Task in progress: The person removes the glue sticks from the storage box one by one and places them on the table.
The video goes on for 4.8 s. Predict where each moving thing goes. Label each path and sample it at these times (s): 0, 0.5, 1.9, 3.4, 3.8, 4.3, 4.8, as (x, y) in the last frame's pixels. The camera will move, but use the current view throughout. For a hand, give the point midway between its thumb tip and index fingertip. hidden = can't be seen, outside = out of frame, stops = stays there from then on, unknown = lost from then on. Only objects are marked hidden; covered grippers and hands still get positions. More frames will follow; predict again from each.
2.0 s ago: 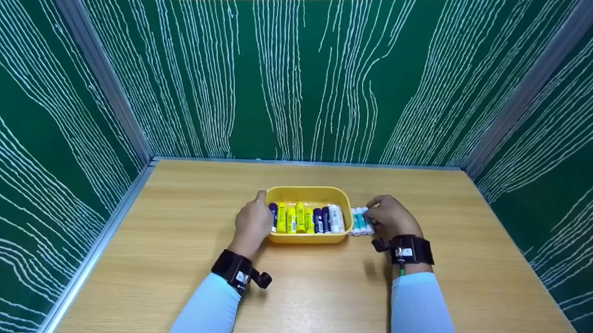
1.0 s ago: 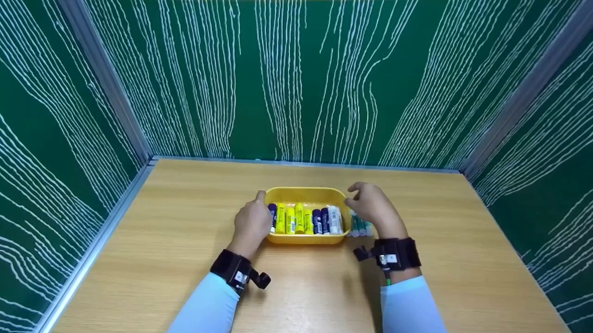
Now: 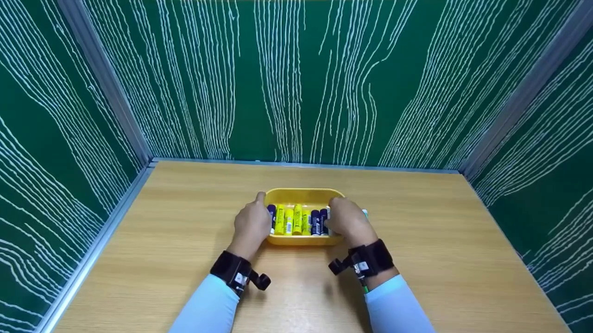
white glue stick: hidden hidden (366, 203) (373, 220) stops
right hand: (339, 215) (339, 217) (375, 193) (382, 213) (382, 211) (378, 198) (340, 200)

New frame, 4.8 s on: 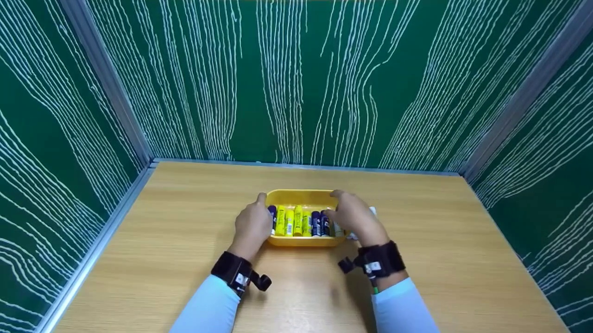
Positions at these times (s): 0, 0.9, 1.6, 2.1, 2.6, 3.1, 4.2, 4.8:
dark blue glue stick: (325, 224) hidden (322, 222) (325, 219) (333, 215) (346, 206) (384, 215) (382, 221)
right hand: (340, 202) (333, 219) (330, 216) (332, 210) (341, 202) (354, 192) (392, 203) (392, 210)

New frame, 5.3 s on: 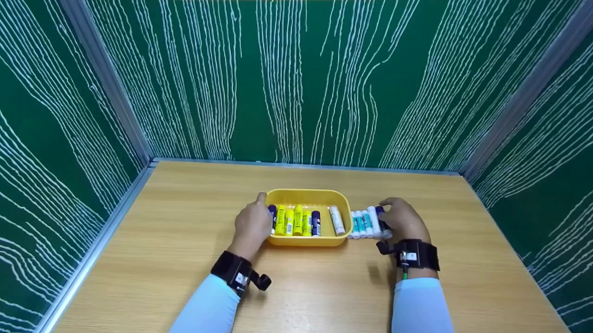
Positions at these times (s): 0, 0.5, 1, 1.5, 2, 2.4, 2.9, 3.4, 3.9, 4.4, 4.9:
slim white glue stick: (337, 220) (337, 220) (337, 220) (337, 220) (337, 220) hidden hidden hidden hidden (323, 213) (331, 208)
right hand: (392, 209) (395, 209) (397, 201) (371, 190) (340, 208) (336, 217) (339, 218) (335, 212) (333, 210) (332, 211) (338, 199)

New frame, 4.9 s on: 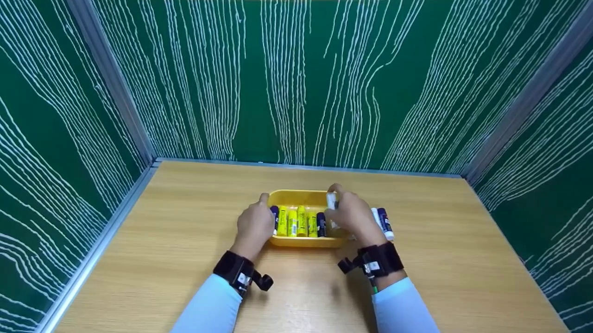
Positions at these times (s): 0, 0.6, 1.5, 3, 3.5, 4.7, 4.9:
slim white glue stick: (333, 209) (358, 198) (394, 210) (393, 223) stops
right hand: (340, 200) (366, 188) (402, 198) (404, 214) (406, 211) (373, 191) (355, 194)

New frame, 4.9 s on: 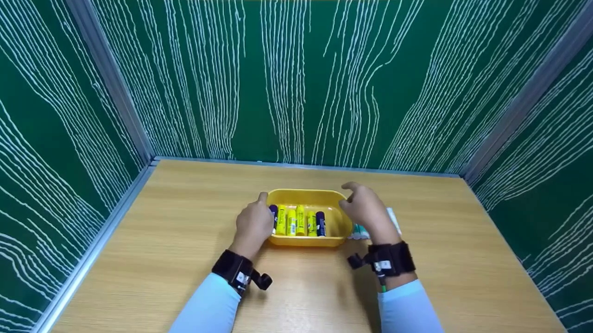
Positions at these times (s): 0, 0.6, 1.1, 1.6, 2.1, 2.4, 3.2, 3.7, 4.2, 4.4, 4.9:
dark blue glue stick: (321, 224) (321, 224) (318, 222) (317, 223) (315, 223) (315, 223) (315, 223) (315, 222) (332, 204) (347, 194) (391, 197)
right hand: (354, 193) (332, 216) (327, 218) (325, 216) (324, 216) (325, 217) (325, 220) (325, 212) (340, 190) (356, 182) (400, 184)

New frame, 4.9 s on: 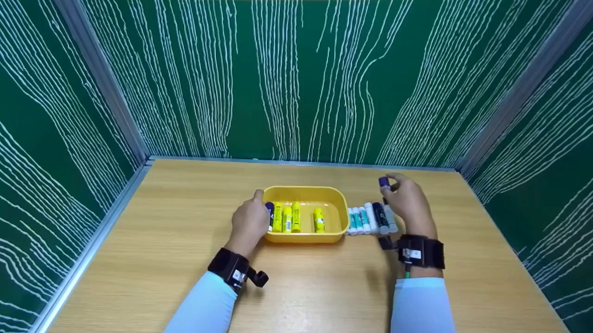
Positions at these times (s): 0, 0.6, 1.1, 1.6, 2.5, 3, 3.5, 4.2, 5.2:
dark blue glue stick: (386, 192) (400, 213) stops
left hand: (275, 196) (274, 196) (274, 196) (274, 195) (274, 195) (274, 195) (274, 196) (283, 191) (325, 211)
right hand: (396, 179) (411, 201) (408, 205) (408, 205) (409, 203) (389, 187) (356, 198) stops

